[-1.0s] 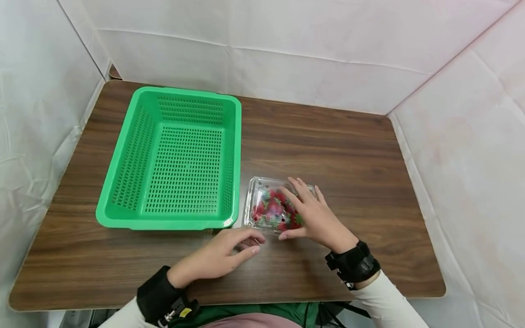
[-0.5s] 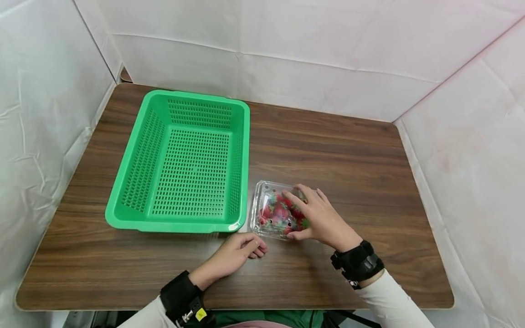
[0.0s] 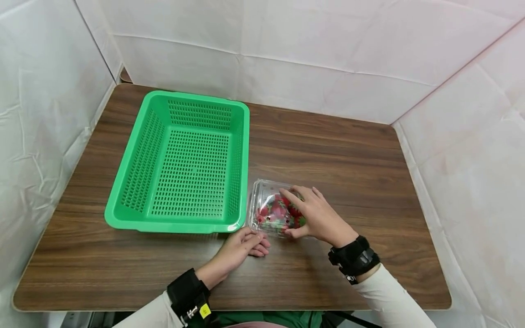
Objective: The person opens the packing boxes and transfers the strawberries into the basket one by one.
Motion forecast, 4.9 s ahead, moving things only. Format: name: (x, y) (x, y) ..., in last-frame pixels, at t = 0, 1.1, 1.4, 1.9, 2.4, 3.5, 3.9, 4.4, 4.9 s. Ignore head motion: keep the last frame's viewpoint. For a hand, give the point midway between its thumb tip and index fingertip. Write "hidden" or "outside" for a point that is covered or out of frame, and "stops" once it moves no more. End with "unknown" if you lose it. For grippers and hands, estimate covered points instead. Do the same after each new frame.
clear plastic clamshell box: (280, 209) (280, 210) (281, 209) (280, 208) (281, 207) (282, 193) stops
left hand: (267, 232) (276, 237) (276, 237) (275, 236) (276, 235) (277, 233) (277, 233) (270, 245) (219, 198)
right hand: (284, 209) (282, 209) (283, 207) (287, 203) (298, 188) (310, 174) (306, 179) (285, 190) (275, 211)

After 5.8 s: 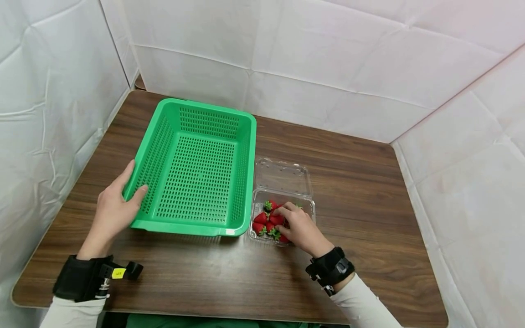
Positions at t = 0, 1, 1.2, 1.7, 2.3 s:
red strawberry: (277, 219) (274, 213) (274, 202) (243, 174) (204, 169)
right hand: (276, 219) (272, 213) (272, 202) (243, 177) (205, 173)

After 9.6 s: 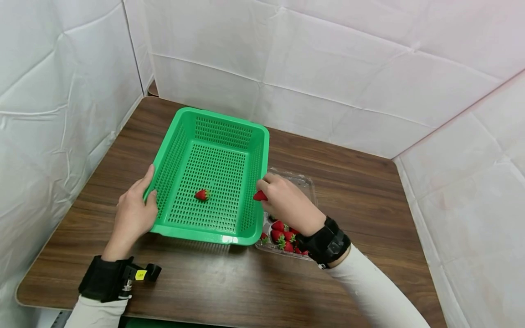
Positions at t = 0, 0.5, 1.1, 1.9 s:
red strawberry: (261, 196) (244, 192) (228, 187) (216, 178)
right hand: (264, 196) (247, 191) (231, 184) (222, 181)

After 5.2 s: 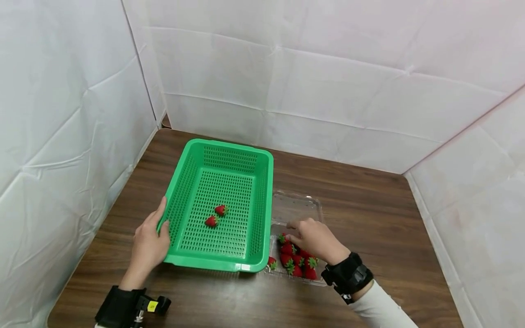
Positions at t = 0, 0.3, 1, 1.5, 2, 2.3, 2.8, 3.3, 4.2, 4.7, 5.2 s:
red strawberry: (287, 249) (287, 249) (286, 250) (283, 251) (283, 251) (283, 250) (285, 244) (282, 232) (266, 216) (248, 211) (238, 209)
right hand: (287, 232) (286, 240) (289, 253) (285, 254) (287, 254) (287, 250) (287, 245) (284, 233) (266, 216) (249, 211) (241, 208)

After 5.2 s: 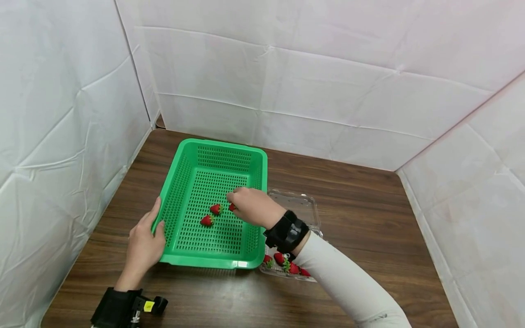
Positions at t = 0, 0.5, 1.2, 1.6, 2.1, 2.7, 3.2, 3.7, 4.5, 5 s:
red strawberry: (233, 207) (229, 203) hidden hidden hidden (222, 228) stops
right hand: (236, 207) (232, 202) (223, 214) (220, 220) (216, 222) (217, 216) (229, 211) (265, 214) (279, 246) (281, 254)

